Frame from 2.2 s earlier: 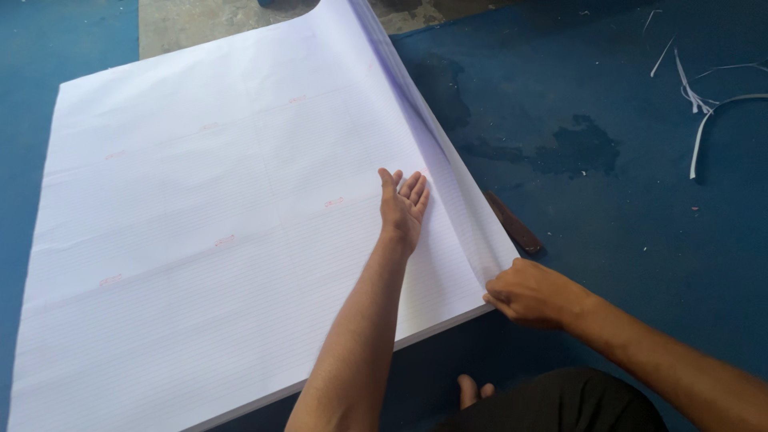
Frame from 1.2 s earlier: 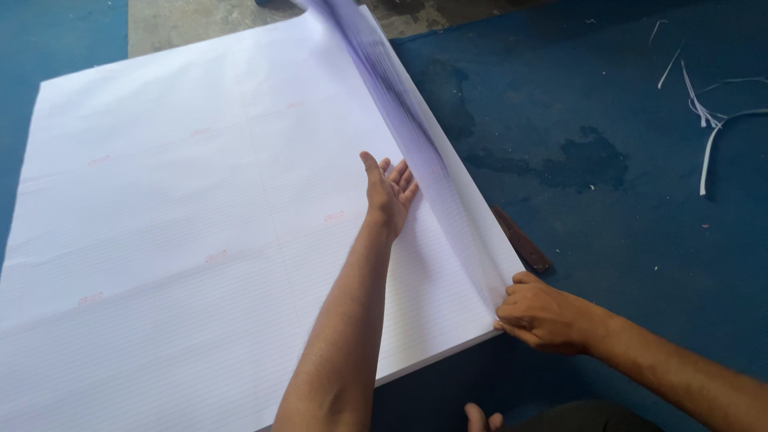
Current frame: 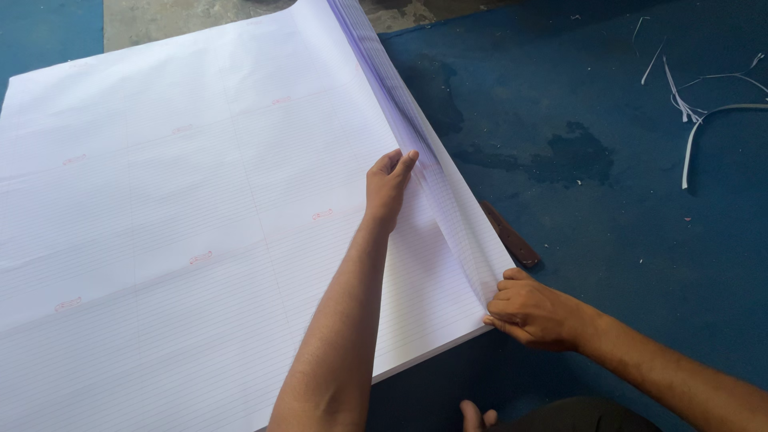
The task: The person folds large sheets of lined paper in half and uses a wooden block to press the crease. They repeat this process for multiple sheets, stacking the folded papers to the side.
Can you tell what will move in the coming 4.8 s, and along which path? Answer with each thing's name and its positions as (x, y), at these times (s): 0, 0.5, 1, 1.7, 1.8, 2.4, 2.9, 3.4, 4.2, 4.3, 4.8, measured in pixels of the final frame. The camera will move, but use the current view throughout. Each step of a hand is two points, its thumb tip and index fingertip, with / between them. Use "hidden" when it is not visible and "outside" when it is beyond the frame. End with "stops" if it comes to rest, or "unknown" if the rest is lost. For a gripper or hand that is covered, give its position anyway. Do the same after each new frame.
left hand: (414, 152)/(404, 154) (407, 162)/(411, 175) (408, 166)/(412, 149) (418, 154)/(409, 153) (417, 154)/(409, 151) (413, 153)/(417, 150) (424, 154)/(415, 152) (421, 156)/(412, 152) (417, 161)/(411, 155) (415, 164)/(411, 157) (413, 149)/(415, 155)

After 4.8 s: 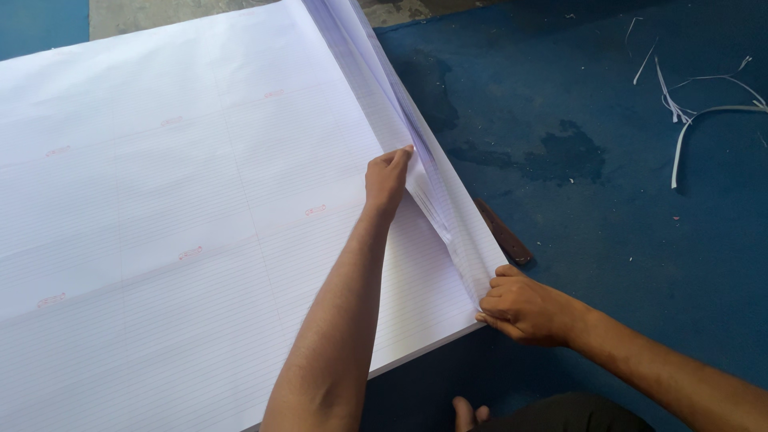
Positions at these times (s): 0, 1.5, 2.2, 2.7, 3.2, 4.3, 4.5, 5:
left hand: (410, 150)/(412, 155) (410, 168)/(389, 133) (418, 146)/(417, 153) (412, 153)/(415, 156) (418, 148)/(413, 157) (422, 151)/(419, 161) stops

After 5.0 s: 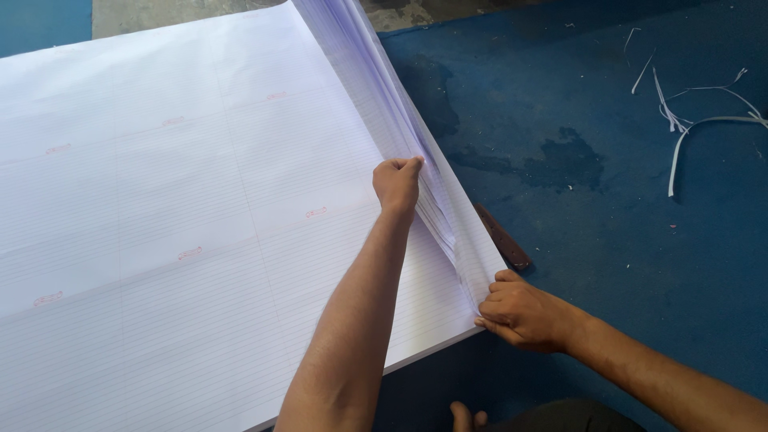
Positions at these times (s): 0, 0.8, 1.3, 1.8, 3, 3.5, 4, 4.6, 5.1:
bunch of large lined paper sheets: (214, 222) (215, 221) (215, 223) (215, 224) (235, 197) (235, 191) (234, 189) (246, 188) (242, 195)
left hand: (419, 158)/(418, 170) (418, 159)/(416, 171) (411, 167)/(420, 159) (418, 156)/(417, 161) (407, 159)/(405, 148) (391, 153)/(395, 158) (394, 172)/(400, 174) (479, 329)/(501, 348) (298, 350)/(312, 343)
right hand: (474, 324)/(500, 334) (475, 323)/(500, 333) (475, 326)/(502, 336) (474, 327)/(501, 336) (456, 211)/(457, 216) (475, 245)/(478, 239) (474, 258)/(482, 242) (495, 255)/(484, 243) (499, 255)/(491, 243)

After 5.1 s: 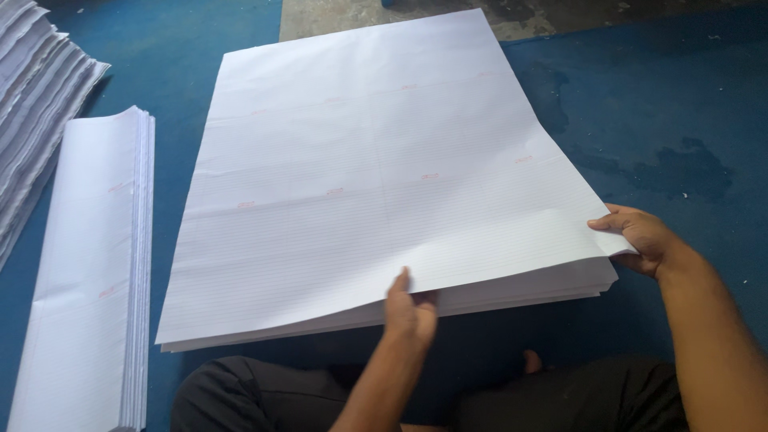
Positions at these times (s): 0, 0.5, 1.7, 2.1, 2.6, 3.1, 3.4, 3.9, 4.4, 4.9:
bunch of large lined paper sheets: (378, 146) (382, 150) (384, 144) (390, 142) (397, 162) (398, 169) (401, 179) (398, 179) (377, 169) (366, 137)
left hand: (405, 270)/(413, 273) (243, 285)/(256, 280) (201, 228)/(195, 228) (209, 189)/(200, 192) (220, 160)/(211, 161) (237, 98)/(230, 97) (253, 91)/(241, 91) (248, 72)/(243, 79) (228, 36)/(229, 48) outside
right hand: (593, 219)/(586, 214) (594, 230)/(592, 222) (557, 170)/(571, 169) (545, 131)/(566, 121) (538, 111)/(552, 99) (501, 67)/(519, 53) (490, 65)/(509, 58) (484, 52)/(503, 45) (453, 6)/(461, 17) outside

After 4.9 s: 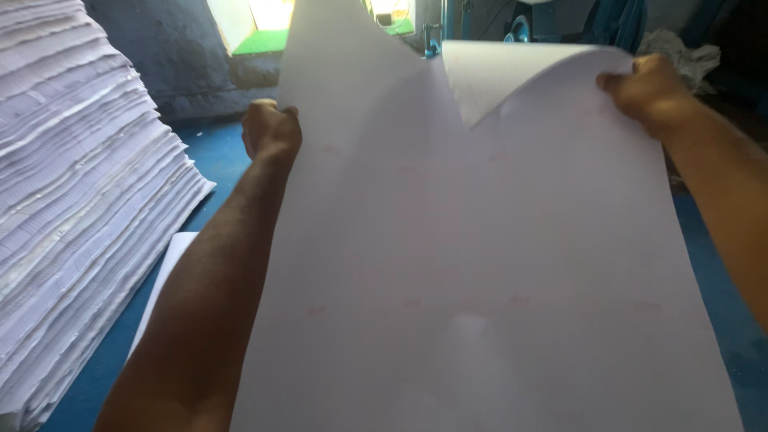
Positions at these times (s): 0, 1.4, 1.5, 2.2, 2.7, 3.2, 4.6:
bunch of large lined paper sheets: (466, 282) (479, 117) (479, 118) (456, 270) (450, 303) (467, 321) (482, 309)
left hand: (292, 110)/(287, 117) (243, 28)/(243, 46) (236, 19)/(233, 41) (220, 57)/(199, 64) (283, 140)/(272, 145) (311, 171)/(308, 181) (295, 232)/(292, 229)
right hand: (600, 75)/(613, 81) outside outside outside (572, 109)/(589, 109) (597, 149)/(619, 151) (631, 213)/(633, 212)

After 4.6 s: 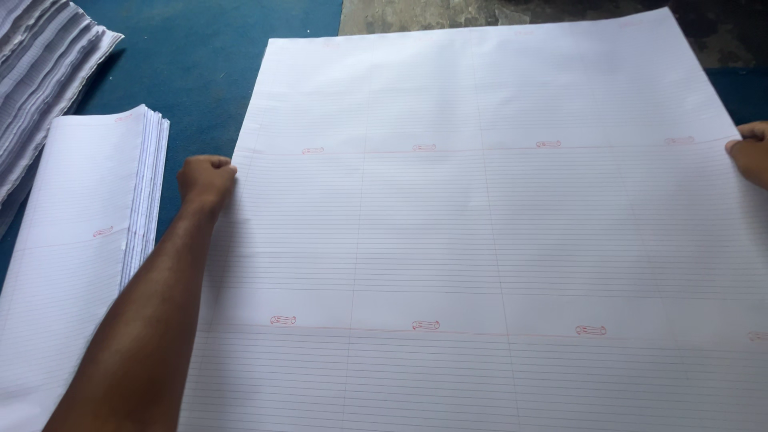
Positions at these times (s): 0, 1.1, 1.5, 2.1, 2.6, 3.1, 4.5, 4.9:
bunch of large lined paper sheets: (498, 276) (504, 281) (529, 270) (546, 283) (567, 292) (544, 287) (485, 299) (485, 279)
left hand: (233, 170)/(229, 165) (192, 293)/(192, 289) (220, 280)/(216, 273) (285, 273)/(280, 267) (289, 288)/(291, 292) (316, 272)/(329, 270) (359, 257)/(350, 266) (355, 254)/(350, 254)
right hand: (729, 136)/(730, 135) outside outside (740, 206)/(763, 207) (533, 271)/(537, 274) (451, 291)/(455, 295) (295, 428)/(336, 431) outside

